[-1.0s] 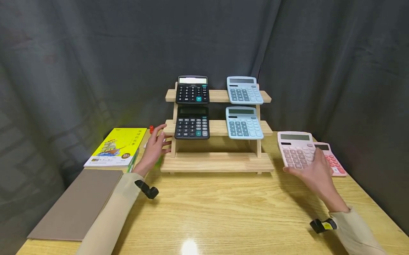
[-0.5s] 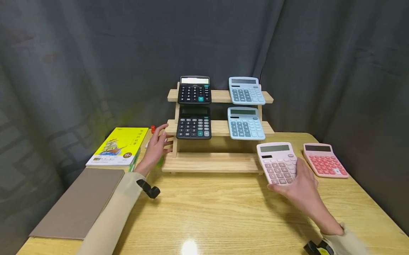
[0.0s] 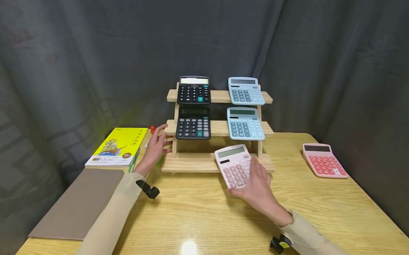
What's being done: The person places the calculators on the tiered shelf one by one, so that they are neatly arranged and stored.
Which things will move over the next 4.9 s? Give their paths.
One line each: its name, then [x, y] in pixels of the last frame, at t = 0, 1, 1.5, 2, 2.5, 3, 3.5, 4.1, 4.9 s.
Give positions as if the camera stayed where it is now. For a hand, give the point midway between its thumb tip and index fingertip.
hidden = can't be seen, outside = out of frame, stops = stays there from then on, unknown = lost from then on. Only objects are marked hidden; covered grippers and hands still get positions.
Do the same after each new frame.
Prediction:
pale pink calculator: [236, 167] [195, 160] [191, 159] stops
pink calculator with coral keys: [324, 160] [324, 160] [324, 160] [324, 160] [324, 160] [324, 160] [323, 158] [316, 160] [308, 158]
right hand: [244, 175] [197, 168] [193, 166] [202, 168] [262, 157] [326, 154] [335, 165] [324, 166] [313, 165]

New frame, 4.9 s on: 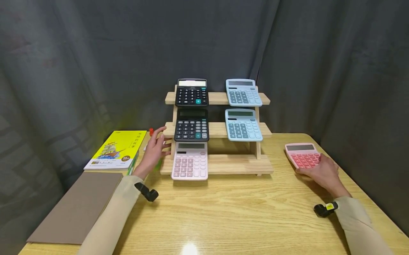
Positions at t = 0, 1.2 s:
pink calculator with coral keys: [305, 158] [274, 170]
right hand: [312, 165] [286, 180]

